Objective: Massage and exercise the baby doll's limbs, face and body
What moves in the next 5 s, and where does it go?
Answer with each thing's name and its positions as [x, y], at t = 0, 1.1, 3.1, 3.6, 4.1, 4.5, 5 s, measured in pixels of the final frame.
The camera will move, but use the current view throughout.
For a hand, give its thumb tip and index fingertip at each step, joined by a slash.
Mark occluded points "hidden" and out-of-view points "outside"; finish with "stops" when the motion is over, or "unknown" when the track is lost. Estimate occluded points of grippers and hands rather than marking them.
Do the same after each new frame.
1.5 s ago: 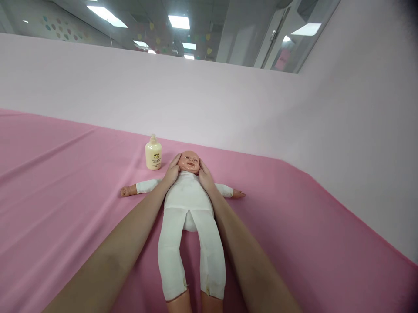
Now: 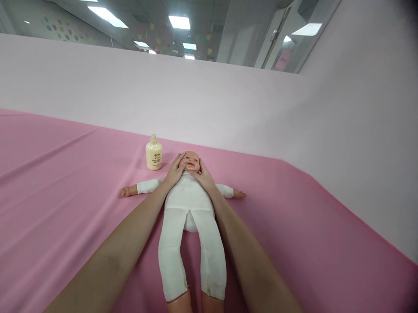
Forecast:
right hand: [188, 171]/[199, 157] [199, 164]/[199, 157] [195, 163]/[197, 157] stops

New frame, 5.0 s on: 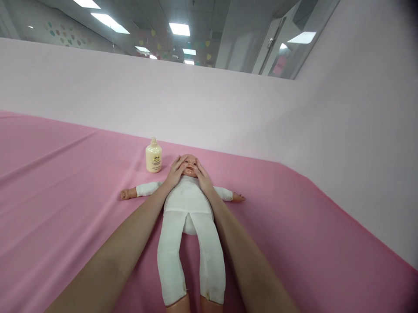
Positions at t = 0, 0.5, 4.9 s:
left hand: [185, 164]/[187, 157] [185, 164]/[182, 155] [191, 177]/[184, 157]

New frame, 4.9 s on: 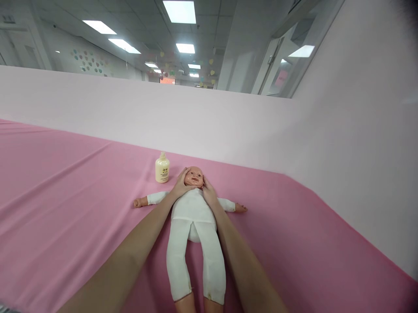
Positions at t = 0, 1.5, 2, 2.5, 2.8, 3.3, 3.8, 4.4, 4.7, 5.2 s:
baby doll in white outfit: [193, 217] [196, 225] [196, 225] [196, 225] [193, 225] [192, 226] [191, 227] [194, 226] stops
left hand: [197, 187]/[190, 169] [213, 182]/[220, 172] [204, 190]/[204, 170] [197, 190]/[196, 175] [197, 198]/[196, 187] [194, 201]/[193, 191] [190, 201]/[198, 200] [194, 210]/[196, 213] [197, 213]/[197, 218] [194, 208]/[198, 210]
right hand: [199, 184]/[200, 174] [208, 180]/[201, 167] unknown

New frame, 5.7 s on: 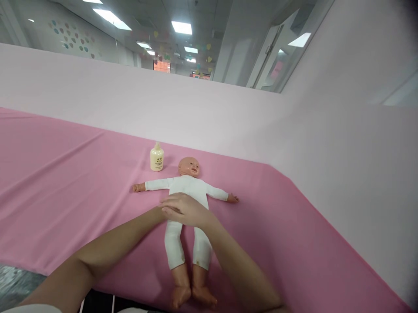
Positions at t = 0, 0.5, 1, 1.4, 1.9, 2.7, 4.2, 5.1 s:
left hand: [190, 200]/[193, 200] [195, 208]/[199, 211] [186, 191]/[190, 193] [182, 190]/[187, 179] [183, 188]/[186, 181] [187, 198]/[192, 201] [181, 186]/[184, 179] [184, 191]/[189, 189]
right hand: [162, 208]/[158, 210] [187, 188]/[184, 181] [190, 190]/[196, 182] [176, 196]/[175, 206] [192, 197]/[190, 209] [188, 187]/[182, 183] [199, 184]/[197, 192] [194, 185]/[194, 180]

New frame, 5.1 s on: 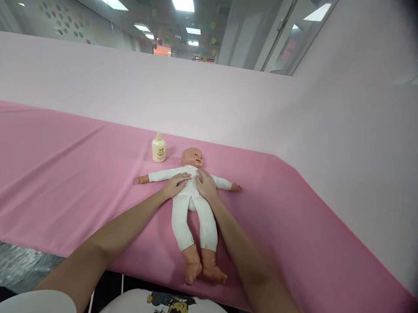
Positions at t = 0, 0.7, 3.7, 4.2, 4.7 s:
left hand: [187, 181]/[192, 179] [176, 174]/[180, 174] [171, 175]/[179, 165] [170, 169]/[162, 160] unknown
right hand: [197, 175]/[197, 170] [202, 175]/[201, 183] [207, 182]/[199, 170] [213, 175]/[225, 165] [230, 178]/[244, 179]

